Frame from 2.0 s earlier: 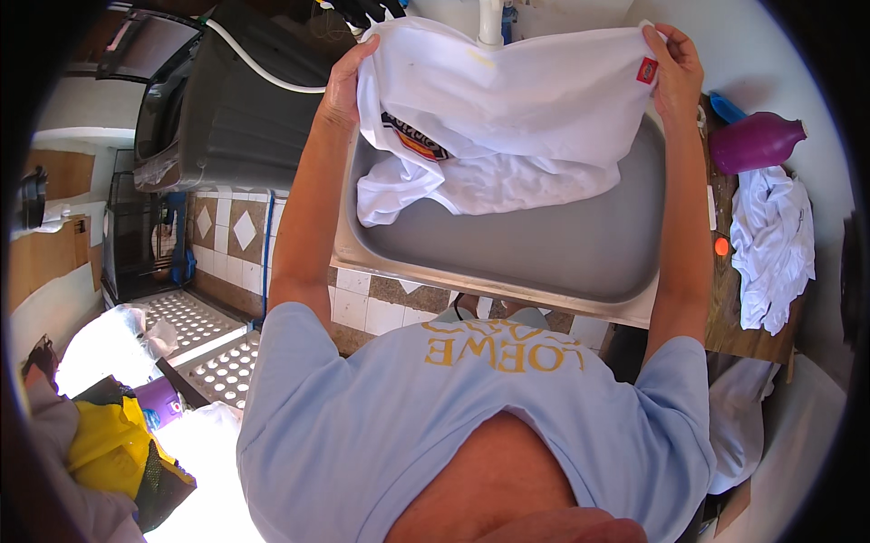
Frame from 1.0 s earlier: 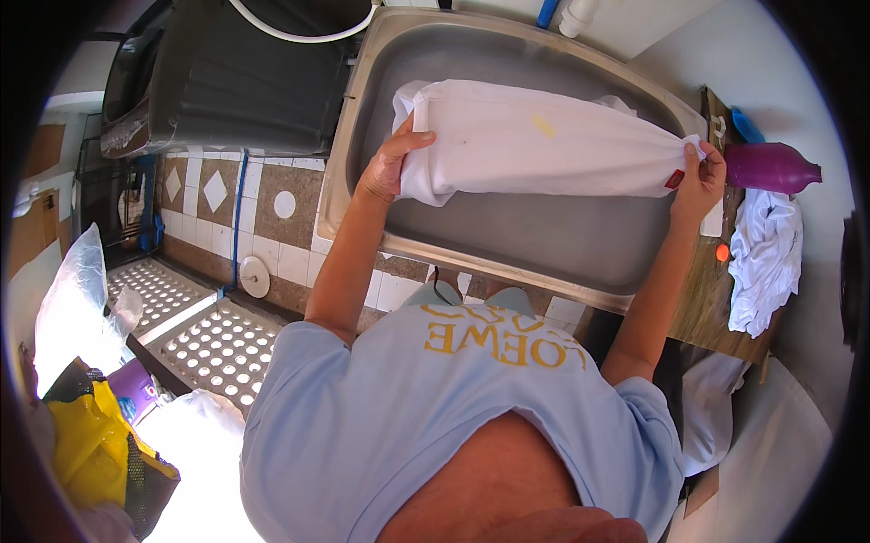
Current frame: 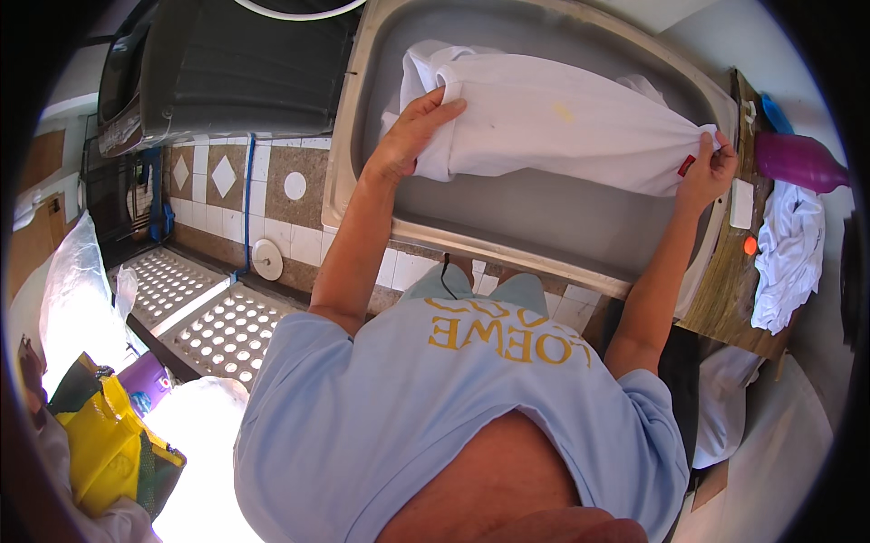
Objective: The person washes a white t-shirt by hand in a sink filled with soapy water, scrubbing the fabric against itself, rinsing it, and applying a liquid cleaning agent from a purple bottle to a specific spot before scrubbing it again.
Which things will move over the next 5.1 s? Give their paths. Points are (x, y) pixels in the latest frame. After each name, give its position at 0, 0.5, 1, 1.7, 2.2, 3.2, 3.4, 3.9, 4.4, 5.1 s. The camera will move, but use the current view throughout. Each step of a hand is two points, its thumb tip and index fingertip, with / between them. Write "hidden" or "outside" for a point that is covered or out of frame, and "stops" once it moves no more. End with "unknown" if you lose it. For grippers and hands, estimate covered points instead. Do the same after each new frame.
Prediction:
white t-shirt with logo: (544, 119) (556, 126) (549, 110) (561, 124) (565, 125) (553, 116) (551, 114) (539, 109) (535, 110) (528, 121)
left hand: (466, 109)/(472, 93) (493, 132)/(492, 99) (495, 129)/(497, 101) (490, 113)/(500, 95) (510, 80)/(502, 64) (533, 40)/(528, 36) (551, 52)/(542, 43) (554, 53)/(551, 64) (555, 63)/(551, 68) (553, 90)/(545, 83)
right hand: (707, 134)/(716, 134) (699, 130)/(717, 126) (516, 135)/(519, 124) (605, 353)/(606, 364) (676, 195)/(689, 172) (693, 126)/(679, 129) (679, 103)/(680, 100) (597, 69)/(596, 59) (604, 78)/(608, 76) (580, 90)/(583, 85)

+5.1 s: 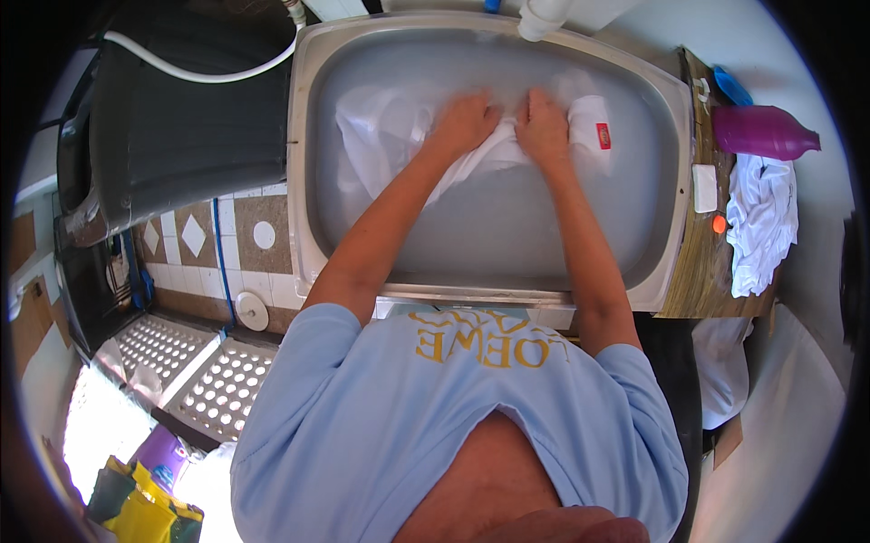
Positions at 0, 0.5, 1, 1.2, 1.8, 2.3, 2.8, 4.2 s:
white t-shirt with logo: (476, 147) (486, 130) (488, 138) (482, 141) (451, 149) (414, 152) (419, 152) (471, 146)
purple bottle: (763, 132) (763, 132) (762, 126) (762, 120) (576, 120) (550, 123) (559, 117) (763, 129)
left hand: (495, 110)/(487, 103) (495, 106)/(494, 103) (491, 125)/(497, 110) (491, 125)/(496, 111) (457, 99)/(470, 89) (458, 92)/(464, 79) (481, 99)/(485, 95) (472, 104)/(483, 94)
right hand: (523, 103)/(526, 97) (556, 118)/(550, 100) (725, 121)/(769, 144) (725, 107)/(771, 126) (603, 160)/(609, 85) (593, 164)/(586, 90) (630, 145)/(596, 72) (731, 129)/(760, 143)

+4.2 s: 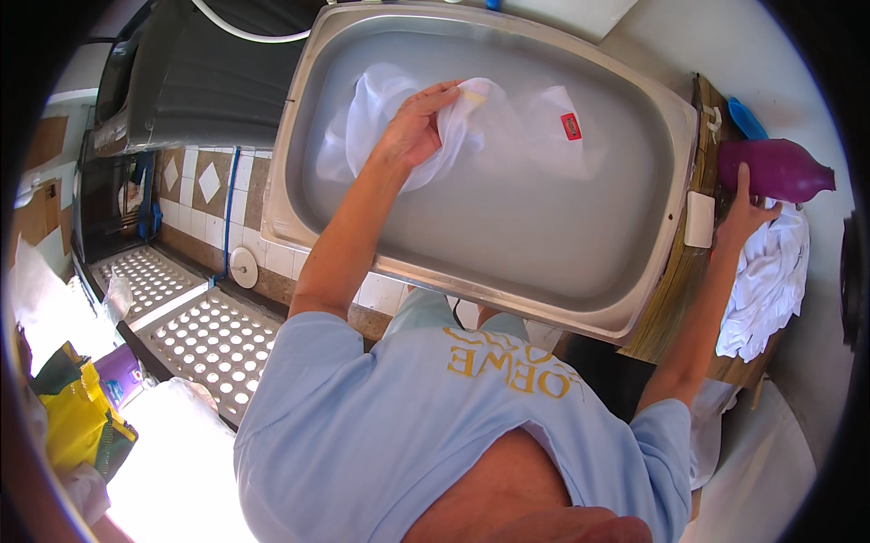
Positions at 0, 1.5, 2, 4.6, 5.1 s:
white t-shirt with logo: (449, 130) (373, 114) (400, 113) hidden hidden
white t-shirt with logo: (767, 278) (778, 279) (795, 331) outside outside
left hand: (455, 90)/(471, 85) (273, 99)/(288, 88) (443, 93)/(426, 50) (628, 514)/(638, 500) (630, 539)/(645, 542)
right hand: (740, 167)/(772, 191) (782, 270)/(794, 271) unknown

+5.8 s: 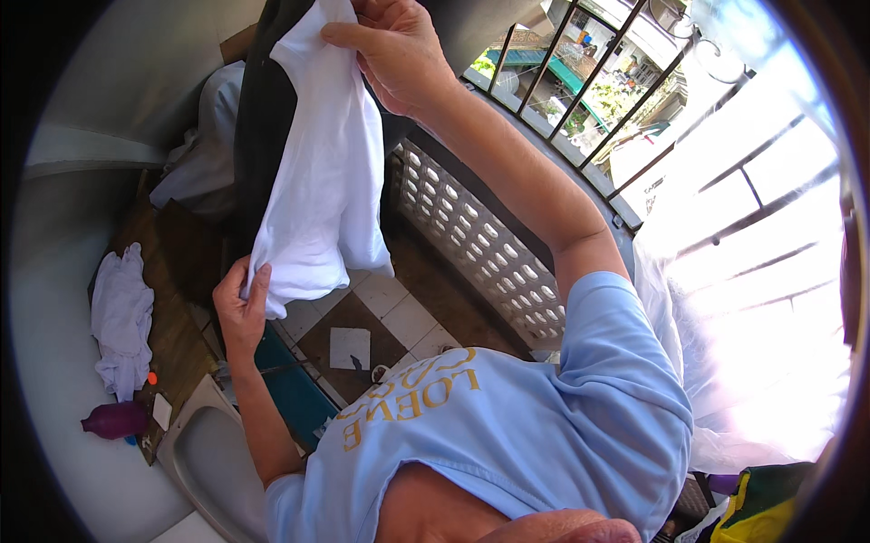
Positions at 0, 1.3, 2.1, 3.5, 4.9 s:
white t-shirt with logo: (319, 176) (298, 293) (379, 296) (362, 288) (336, 262)
left hand: (267, 266)/(264, 261) (224, 331)/(223, 335) (307, 304)/(304, 310) (268, 295)/(270, 308) (301, 290)/(291, 277)
right hand: (324, 22)/(325, 4) (347, 174)/(339, 162) (422, 236)/(417, 222) (390, 207)/(383, 194) (332, 155)/(326, 161)

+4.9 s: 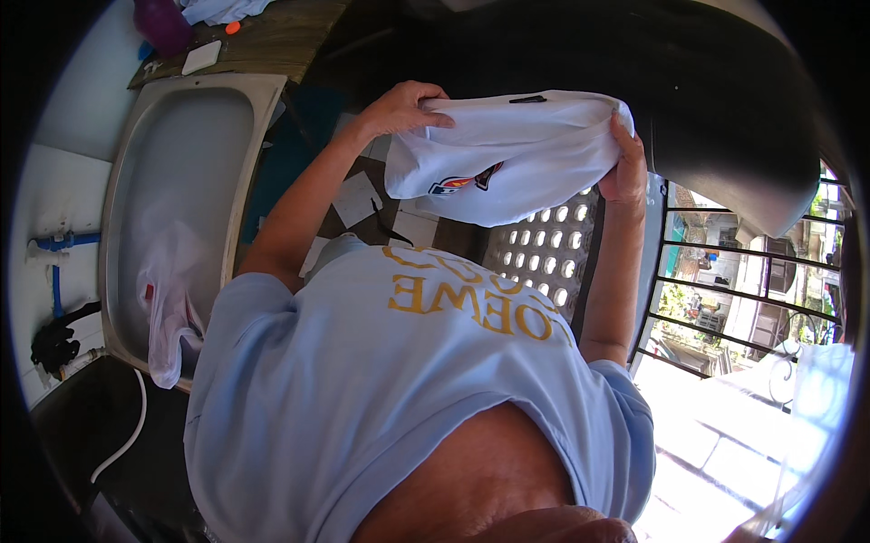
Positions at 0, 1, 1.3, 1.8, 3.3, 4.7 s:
white t-shirt with logo: (506, 152) (478, 126) (467, 113) (443, 91) (377, 89) hidden
left hand: (452, 129)/(450, 111) (398, 5)/(394, 8) outside/(388, 9) outside outside unknown
right hand: (615, 116)/(598, 108) (608, 97)/(584, 100) (599, 83)/(574, 82) (584, 55)/(563, 48) outside unknown

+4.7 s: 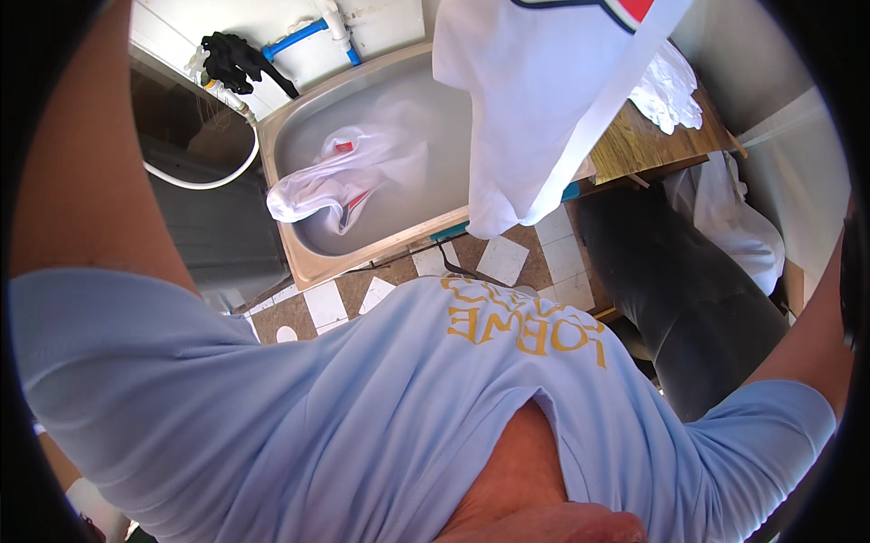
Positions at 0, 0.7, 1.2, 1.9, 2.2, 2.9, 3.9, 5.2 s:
white t-shirt with logo: hidden (469, 93) (458, 126) (466, 122) (468, 117) (467, 113) (427, 119) (445, 120)
purple bottle: (564, 13) (564, 13) (564, 13) (564, 13) (564, 13) (564, 3) (450, 81) (454, 84)

